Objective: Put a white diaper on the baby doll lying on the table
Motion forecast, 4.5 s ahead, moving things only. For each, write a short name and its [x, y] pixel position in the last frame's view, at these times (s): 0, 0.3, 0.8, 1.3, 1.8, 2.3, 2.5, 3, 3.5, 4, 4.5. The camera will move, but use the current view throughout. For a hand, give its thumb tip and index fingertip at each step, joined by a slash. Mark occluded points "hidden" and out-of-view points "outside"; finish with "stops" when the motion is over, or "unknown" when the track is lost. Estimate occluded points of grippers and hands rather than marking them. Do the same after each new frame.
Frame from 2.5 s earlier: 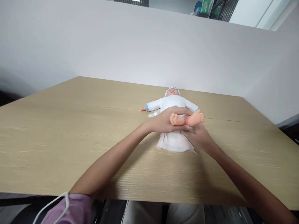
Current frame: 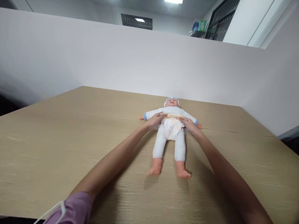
white diaper: [172, 127] [172, 135] [173, 136] [173, 137] [173, 136] [172, 137] [172, 137] [172, 137] [171, 137] [170, 137] [169, 135]
left hand: [170, 115]/[167, 119] [166, 120]/[164, 123] [186, 131]/[184, 128] [188, 137]/[184, 128] [187, 138]/[184, 128] [184, 138]/[184, 121] [185, 138]/[185, 123] [186, 139]/[183, 126] [184, 139]/[184, 121] [157, 131]/[158, 125] [147, 125]/[149, 128]
right hand: [177, 117]/[177, 122] [182, 124]/[182, 125] [193, 137]/[197, 140] [191, 138]/[196, 140] [195, 135]/[198, 141] [177, 127]/[180, 129] [182, 125]/[184, 129] [183, 124]/[184, 128] [181, 135]/[177, 128] [182, 143]/[180, 128] [167, 124]/[164, 120]

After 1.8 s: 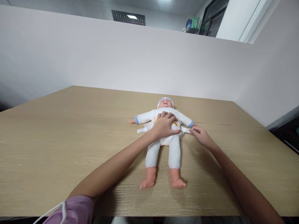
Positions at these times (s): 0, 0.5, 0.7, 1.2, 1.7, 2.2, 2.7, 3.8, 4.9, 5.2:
left hand: [180, 132]/[178, 123] [177, 132]/[177, 116] [179, 132]/[178, 118] [180, 133]/[177, 121] [178, 133]/[177, 115] [150, 126]/[152, 121] [140, 121]/[143, 124] [137, 135]/[139, 138] [141, 142]/[144, 138] [142, 144]/[146, 139]
right hand: [188, 128]/[192, 134] [171, 121]/[174, 124] [175, 120]/[177, 123] [176, 119]/[178, 123] [174, 129]/[170, 123] [176, 136]/[172, 122] [159, 118]/[156, 115] [145, 135]/[140, 134] [148, 138]/[145, 138] [147, 139]/[145, 140]

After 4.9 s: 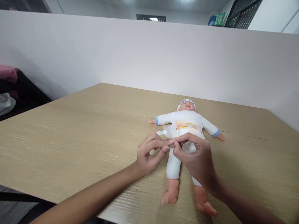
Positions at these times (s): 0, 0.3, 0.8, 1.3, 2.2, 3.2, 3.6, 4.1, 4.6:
left hand: [168, 148]/[172, 144] [170, 152]/[175, 147] [164, 151]/[170, 147] [166, 143]/[169, 144] [169, 142]/[171, 145] [171, 144]/[171, 143] [170, 141]/[171, 143] [170, 140]/[171, 142] [171, 142]/[171, 143]

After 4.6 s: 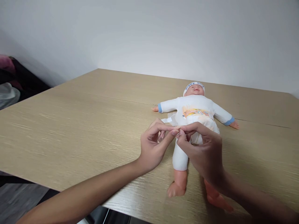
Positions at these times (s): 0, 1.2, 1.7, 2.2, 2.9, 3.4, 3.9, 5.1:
left hand: [177, 131]/[178, 132] [190, 108]/[184, 109] [185, 104]/[181, 104] [185, 107]/[180, 108] [183, 105]/[181, 105] [183, 106]/[181, 107] [182, 104]/[180, 107] [196, 108]/[186, 115]
right hand: [182, 132]/[180, 134] [196, 109]/[197, 110] [197, 109]/[197, 111] [197, 108]/[198, 111] [198, 109]/[198, 111] [198, 109]/[198, 111] [198, 109]/[198, 111] [193, 113]/[193, 110]

